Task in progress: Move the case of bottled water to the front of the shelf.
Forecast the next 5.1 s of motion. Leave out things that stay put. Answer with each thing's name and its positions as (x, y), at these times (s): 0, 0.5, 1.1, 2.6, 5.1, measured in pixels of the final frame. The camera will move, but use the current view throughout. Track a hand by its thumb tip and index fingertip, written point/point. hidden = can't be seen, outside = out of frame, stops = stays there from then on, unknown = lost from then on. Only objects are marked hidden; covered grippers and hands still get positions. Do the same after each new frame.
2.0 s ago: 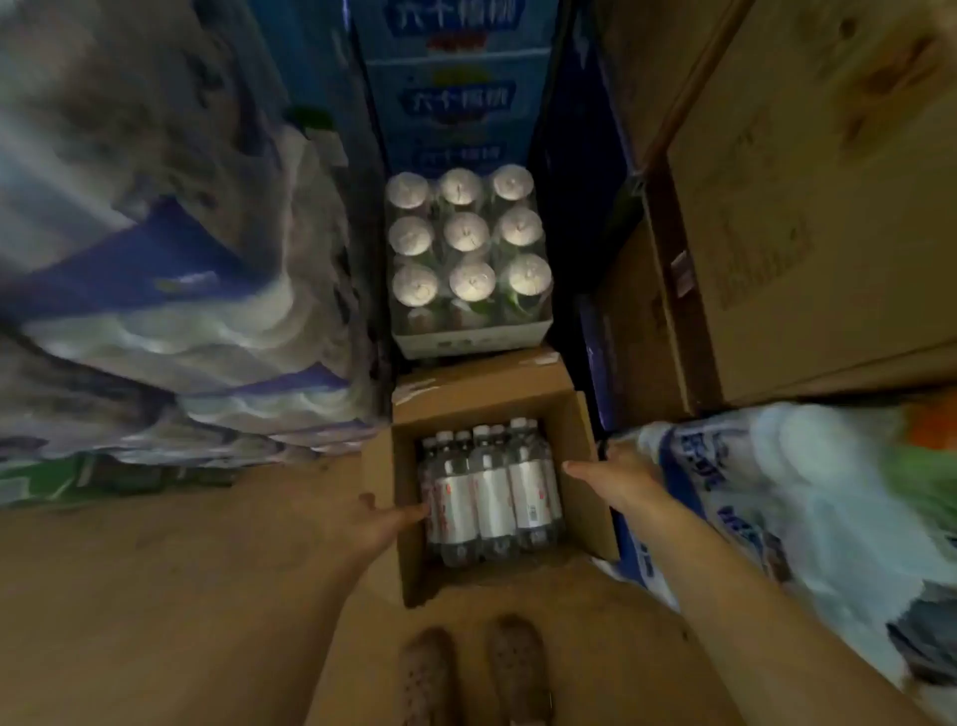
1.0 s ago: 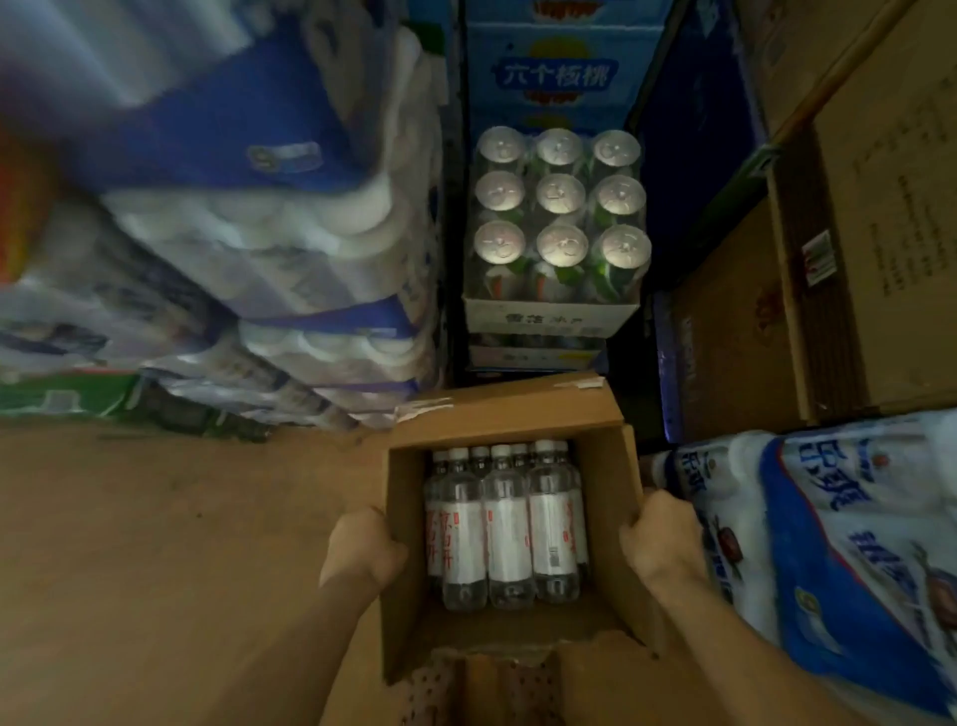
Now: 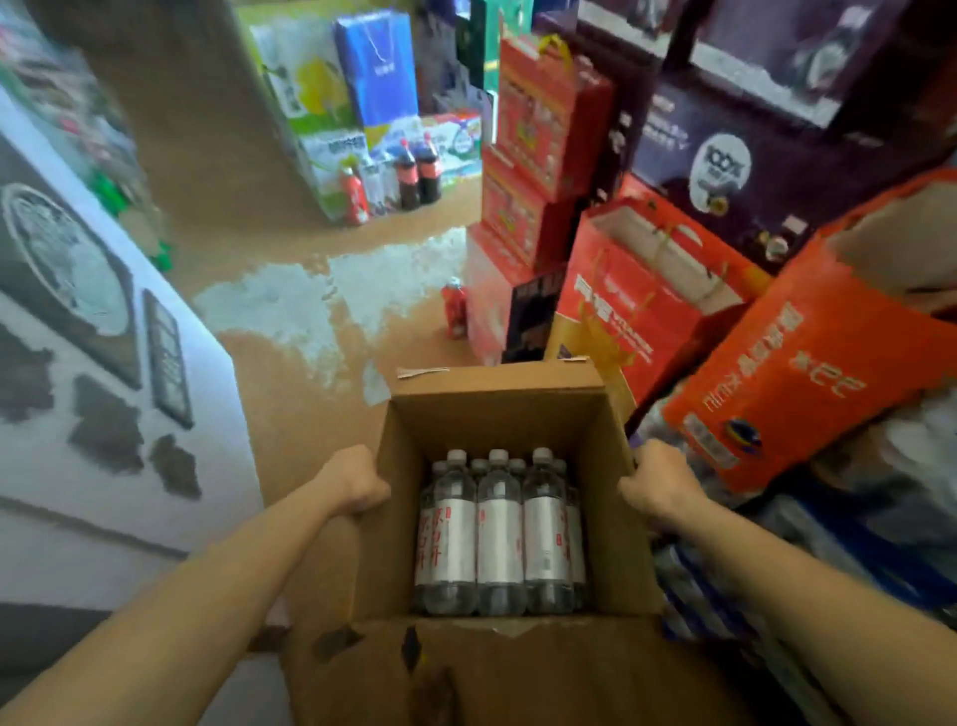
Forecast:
open cardboard case of bottled water: (502, 501) (340, 288) (256, 147) outside hidden
water bottle with white and red label: (546, 534) (377, 298) (285, 145) outside hidden
water bottle with white and red label: (499, 534) (345, 317) (263, 163) outside hidden
left hand: (379, 486)/(374, 492) (235, 301)/(226, 301) (184, 162)/(169, 162) outside unknown
right hand: (623, 485)/(628, 488) (433, 248)/(437, 248) (322, 116)/(320, 111) outside unknown

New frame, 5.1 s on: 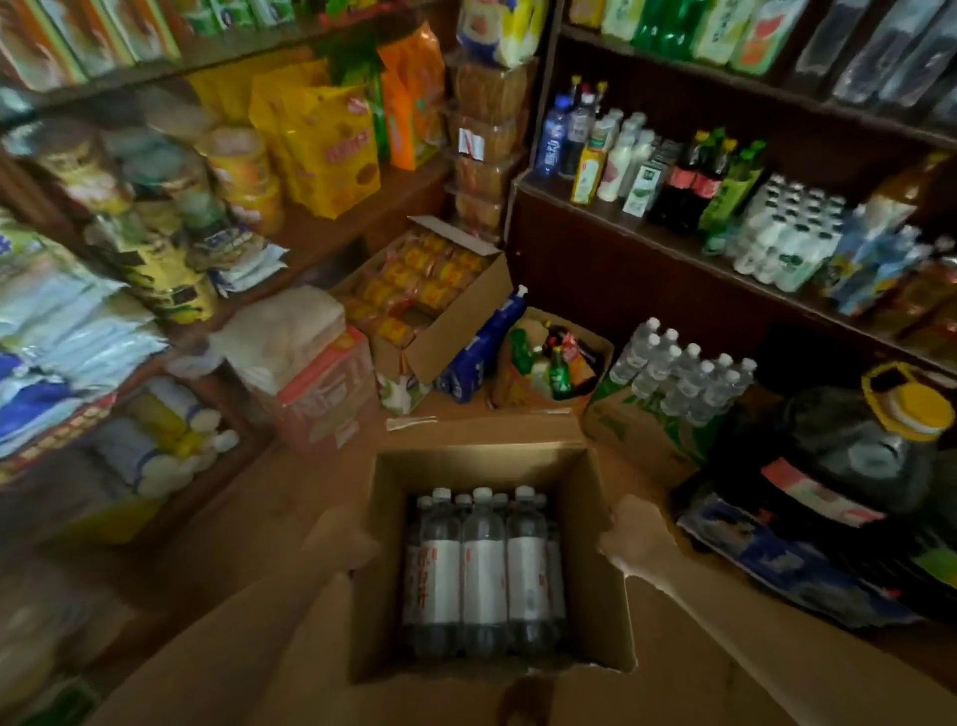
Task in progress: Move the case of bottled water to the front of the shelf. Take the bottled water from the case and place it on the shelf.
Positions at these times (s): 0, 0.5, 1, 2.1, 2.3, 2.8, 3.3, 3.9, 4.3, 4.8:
open cardboard case of bottled water: hidden (484, 411) (464, 383) stops
water bottle with white and red label: hidden (509, 413) (478, 377) (475, 374) (478, 391) (483, 411) (483, 378) (578, 125) (880, 2) outside
water bottle with white and red label: hidden (484, 422) (463, 388) (467, 394) (467, 394) (467, 394) (467, 394) hidden hidden hidden

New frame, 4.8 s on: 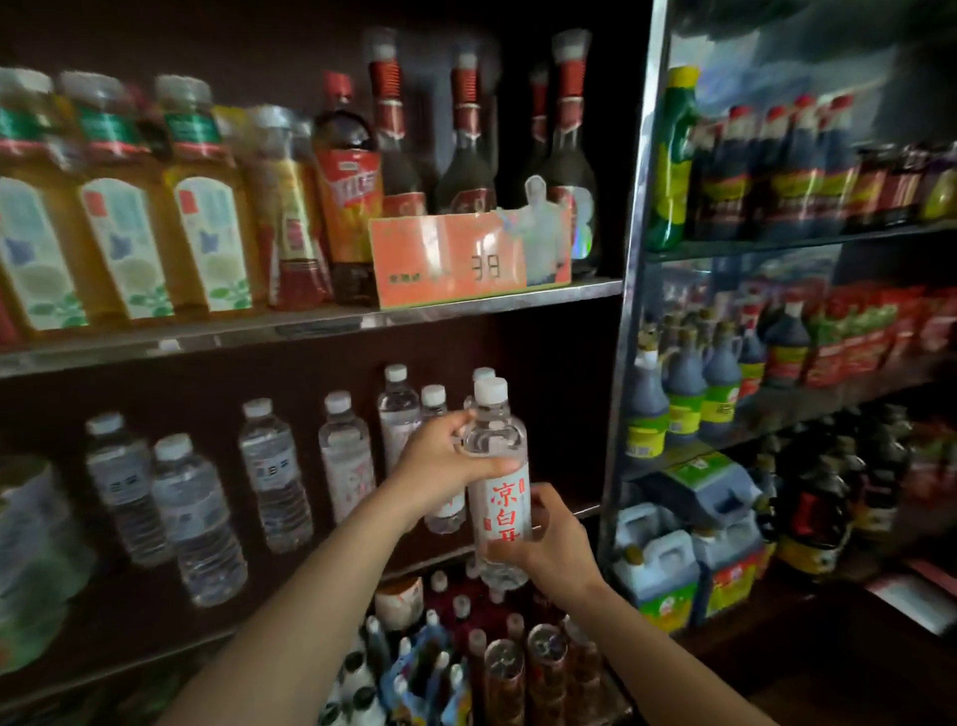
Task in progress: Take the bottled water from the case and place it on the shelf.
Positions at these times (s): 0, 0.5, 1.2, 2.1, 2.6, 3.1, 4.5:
water bottle with white and red label: (498, 486) (562, 426) (538, 393) (531, 398) stops
left hand: (524, 466)/(491, 423) (578, 411)/(563, 387) (546, 388)/(519, 354) (539, 406)/(532, 420) outside unknown
right hand: (482, 554)/(510, 503) (548, 462)/(573, 452) (553, 434)/(551, 424) (517, 472)/(523, 456) outside unknown

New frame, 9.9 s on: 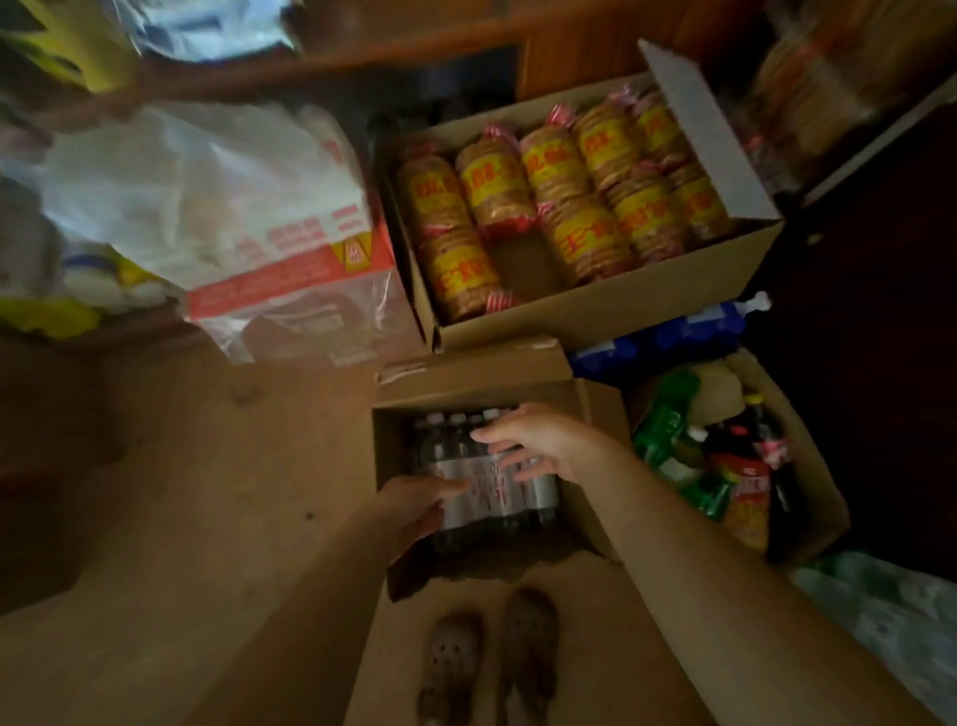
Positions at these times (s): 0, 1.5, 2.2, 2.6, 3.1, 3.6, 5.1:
left hand: (477, 486)/(459, 477) (567, 491)/(552, 433) unknown
right hand: (469, 437)/(487, 426) (547, 342)/(546, 317) unknown

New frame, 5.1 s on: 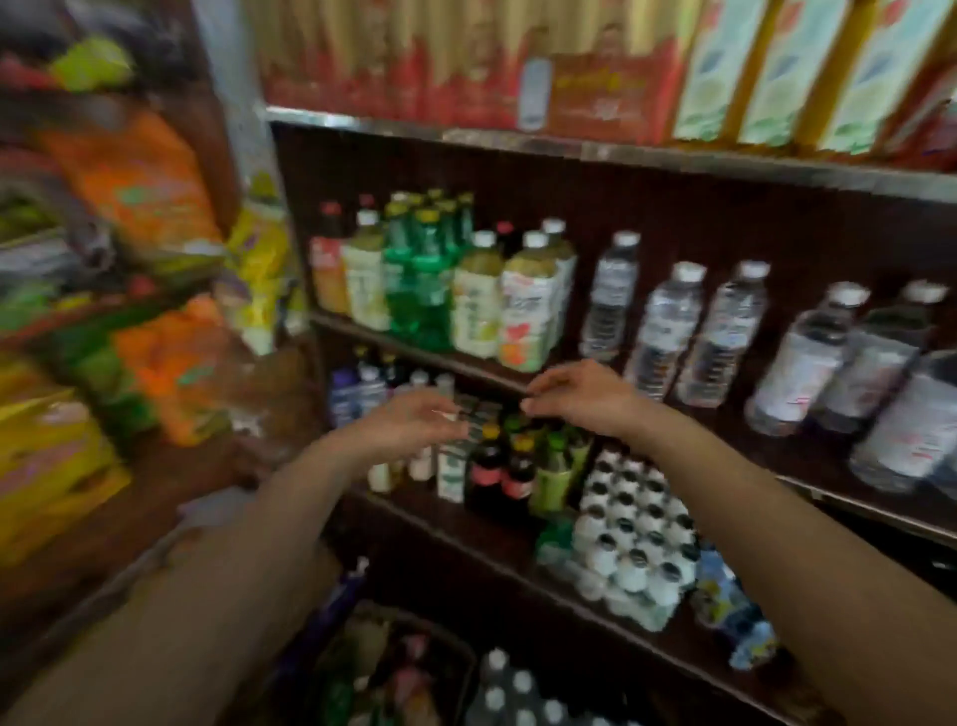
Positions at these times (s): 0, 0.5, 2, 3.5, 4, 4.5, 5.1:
water bottle with white and red label: hidden hidden outside (445, 359) outside outside outside
left hand: (472, 421)/(467, 414) outside outside (451, 476)/(441, 427) (928, 552)/(895, 484) outside outside
right hand: (519, 408)/(527, 404) (27, 713)/(68, 692) outside (407, 324)/(471, 285) outside outside outside

